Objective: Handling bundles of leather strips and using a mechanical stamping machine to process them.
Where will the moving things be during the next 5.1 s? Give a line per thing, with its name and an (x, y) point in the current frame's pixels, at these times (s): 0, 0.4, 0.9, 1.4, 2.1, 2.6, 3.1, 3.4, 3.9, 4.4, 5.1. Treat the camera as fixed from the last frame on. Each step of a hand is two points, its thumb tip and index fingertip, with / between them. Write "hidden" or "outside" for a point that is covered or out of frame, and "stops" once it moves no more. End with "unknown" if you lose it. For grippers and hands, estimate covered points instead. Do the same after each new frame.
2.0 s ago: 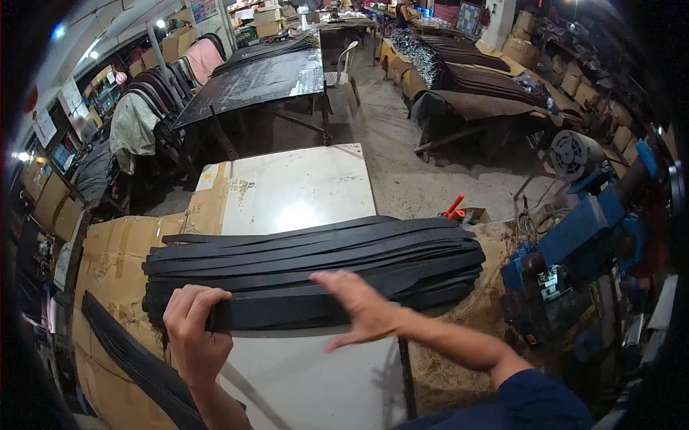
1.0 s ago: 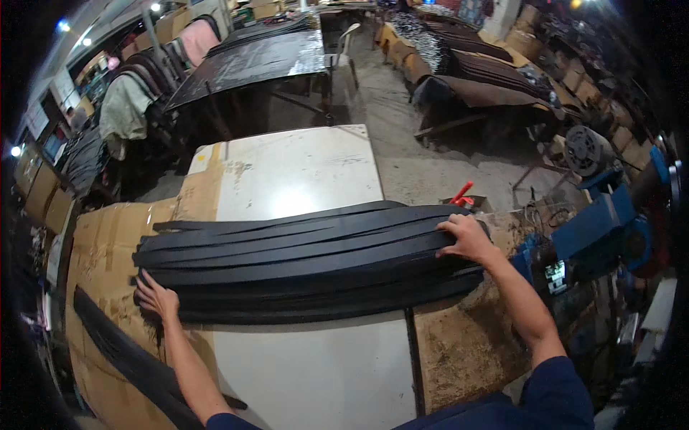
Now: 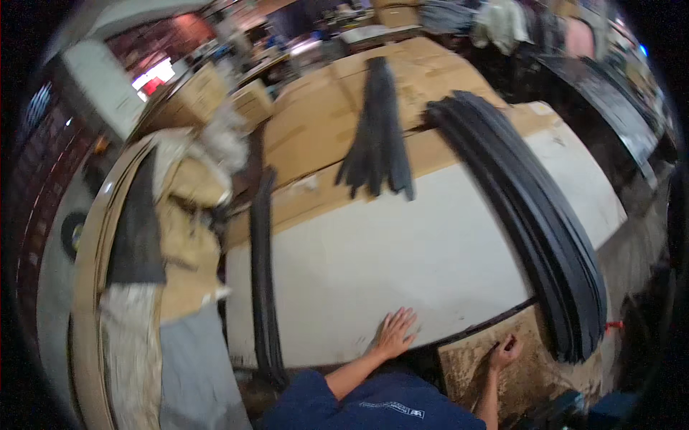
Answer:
bundle of black leather strips: hidden (264, 291) (264, 291) (265, 305) (273, 306) (269, 316) (262, 326) (276, 333) (293, 350) (343, 419) outside
left hand: (414, 335)/(415, 315) (294, 364)/(273, 361) (283, 372)/(277, 368) (283, 371)/(272, 365) (284, 366)/(267, 360) (265, 369)/(263, 368) (293, 364)/(306, 368) (326, 372)/(335, 382) (319, 358)/(339, 367) (314, 363)/(343, 362) (319, 270)/(343, 275)
right hand: (512, 337)/(514, 337) (514, 333)/(514, 330) (315, 380)/(320, 375) (286, 374)/(292, 368) (306, 377)/(306, 373) (297, 380)/(303, 372) (301, 395)/(312, 387) (321, 406)/(325, 403) outside/(369, 426) outside unknown

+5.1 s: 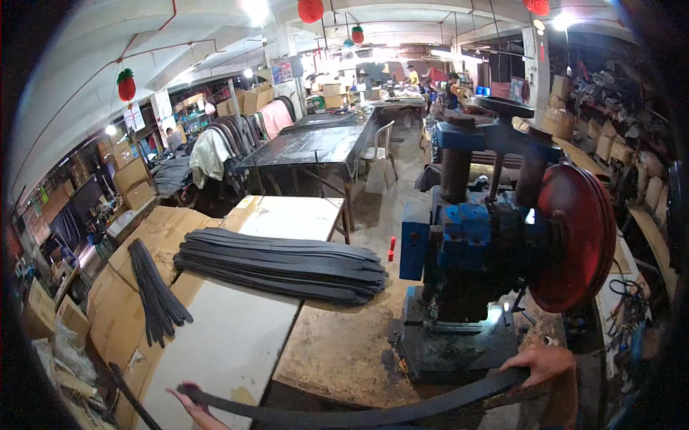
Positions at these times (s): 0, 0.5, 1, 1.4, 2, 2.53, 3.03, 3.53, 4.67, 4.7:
bundle of black leather strips: (350, 419) (327, 360) (347, 357) (367, 357) (385, 360) stops
left hand: (166, 387)/(182, 383) (187, 302)/(198, 307) (272, 333)/(268, 329) (424, 366)/(423, 352) (413, 329)/(413, 317) (417, 329)/(417, 317) (416, 329)/(416, 316) (422, 330)/(422, 316) (428, 349)/(424, 339) (426, 348)/(422, 337)
right hand: (512, 395)/(501, 375) (473, 376)/(478, 357) (459, 376)/(467, 359) (468, 367)/(471, 353) (489, 332)/(491, 327) (496, 322)/(499, 322) (526, 313)/(514, 316) (519, 323)/(496, 340) (484, 344)/(489, 335) (485, 342)/(489, 333)

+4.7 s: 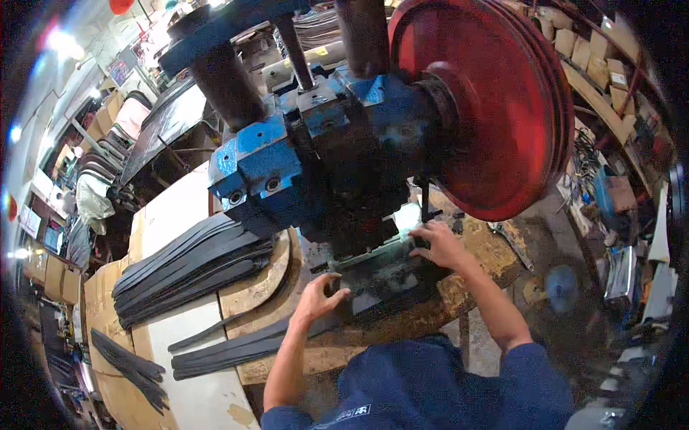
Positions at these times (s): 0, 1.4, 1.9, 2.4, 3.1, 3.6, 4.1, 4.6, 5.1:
black leather strip: (289, 321) (267, 298) (284, 275) (296, 280) hidden hidden hidden hidden hidden
black leather strip: hidden hidden hidden hidden (269, 313) (265, 297) (267, 295) (267, 294) (280, 277)
left hand: (347, 290)/(338, 277) (328, 267)/(321, 254) (283, 260)/(280, 259) (295, 256)/(287, 257) (326, 280)/(318, 267) (325, 270)/(318, 256) (325, 268)/(319, 255) (324, 270)/(318, 257) (291, 279)/(280, 271)
right hand: (414, 253)/(415, 240) (452, 197)/(422, 226) (438, 228)/(426, 248) (412, 289)/(410, 270) (410, 234)/(412, 225) (422, 224)/(419, 220) (434, 215)/(422, 215) (448, 200)/(426, 223) (416, 244)/(421, 247)

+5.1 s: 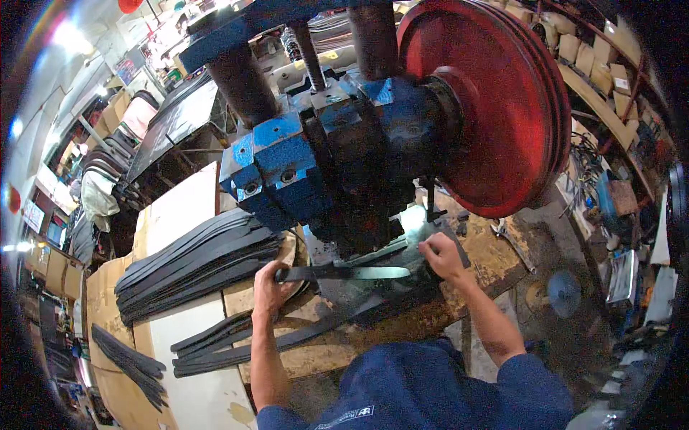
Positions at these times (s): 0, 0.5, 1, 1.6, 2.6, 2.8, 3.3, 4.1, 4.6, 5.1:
black leather strip: hidden hidden hidden (284, 321) (278, 299) (278, 297) (301, 262) (297, 285) (277, 275) hidden
left hand: (297, 277)/(287, 269) (295, 289)/(285, 281) (273, 259)/(276, 257) (340, 288)/(332, 276) (335, 268)/(328, 255) (335, 269)/(328, 256) (314, 265)/(305, 255) (309, 289)/(299, 280) (274, 266)/(284, 267) (357, 296)/(352, 284)
right hand: (421, 245)/(426, 248) (354, 290)/(356, 278) (409, 284)/(411, 268) (416, 250)/(414, 233) (445, 210)/(429, 220) (448, 198)/(424, 218) (432, 233)/(432, 244) (369, 283)/(376, 278) (444, 261)/(451, 249) (417, 279)/(415, 259)

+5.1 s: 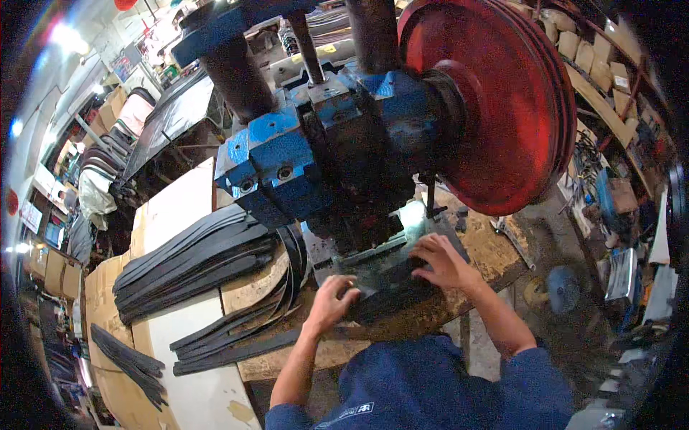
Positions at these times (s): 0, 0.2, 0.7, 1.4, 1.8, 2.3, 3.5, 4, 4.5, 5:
black leather strip: (299, 332) (287, 321) (272, 297) (277, 294) (277, 295) (275, 289) hidden hidden hidden hidden
black leather strip: hidden hidden hidden hidden hidden hidden (289, 295) (289, 292) (289, 292) (297, 270)
left hand: (355, 292)/(350, 281) (343, 288)/(336, 275) (325, 266)/(319, 254) (332, 263)/(325, 251) (336, 264)/(324, 252) (245, 264)/(259, 266) (328, 266)/(323, 252) (334, 263)/(329, 250) (334, 263)/(326, 248) (300, 276)/(295, 265)
right hand: (416, 275)/(414, 256) (414, 251)/(413, 234) (419, 225)/(416, 222) (447, 205)/(425, 216) (451, 201)/(428, 229) (415, 274)/(421, 261) (418, 224)/(416, 222) (424, 219)/(423, 216) (451, 209)/(429, 228) (411, 253)/(418, 248)

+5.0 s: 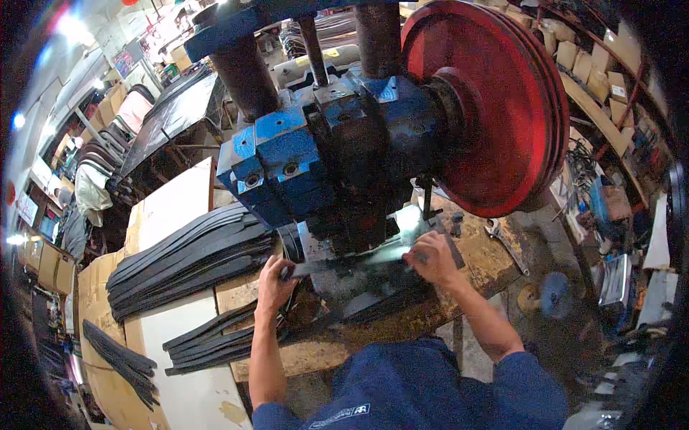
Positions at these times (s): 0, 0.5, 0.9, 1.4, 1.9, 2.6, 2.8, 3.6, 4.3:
black leather strip: (293, 271) (290, 294) (290, 298) (293, 300) (289, 285) (287, 296) stops
left hand: (296, 277)/(291, 266) (295, 295)/(289, 286) (292, 299)/(289, 289) (299, 303)/(294, 290) (287, 290)/(283, 282) (322, 267)/(319, 262) (347, 276)/(339, 267) (352, 278)/(339, 266) (353, 277)/(340, 264)
right hand: (407, 256)/(414, 251) (361, 293)/(363, 279) (357, 295)/(347, 278) (359, 299)/(351, 288) (411, 264)/(411, 260) (401, 242)/(403, 236) (396, 243)/(403, 239) (397, 232)/(400, 227) (396, 242)/(401, 239)

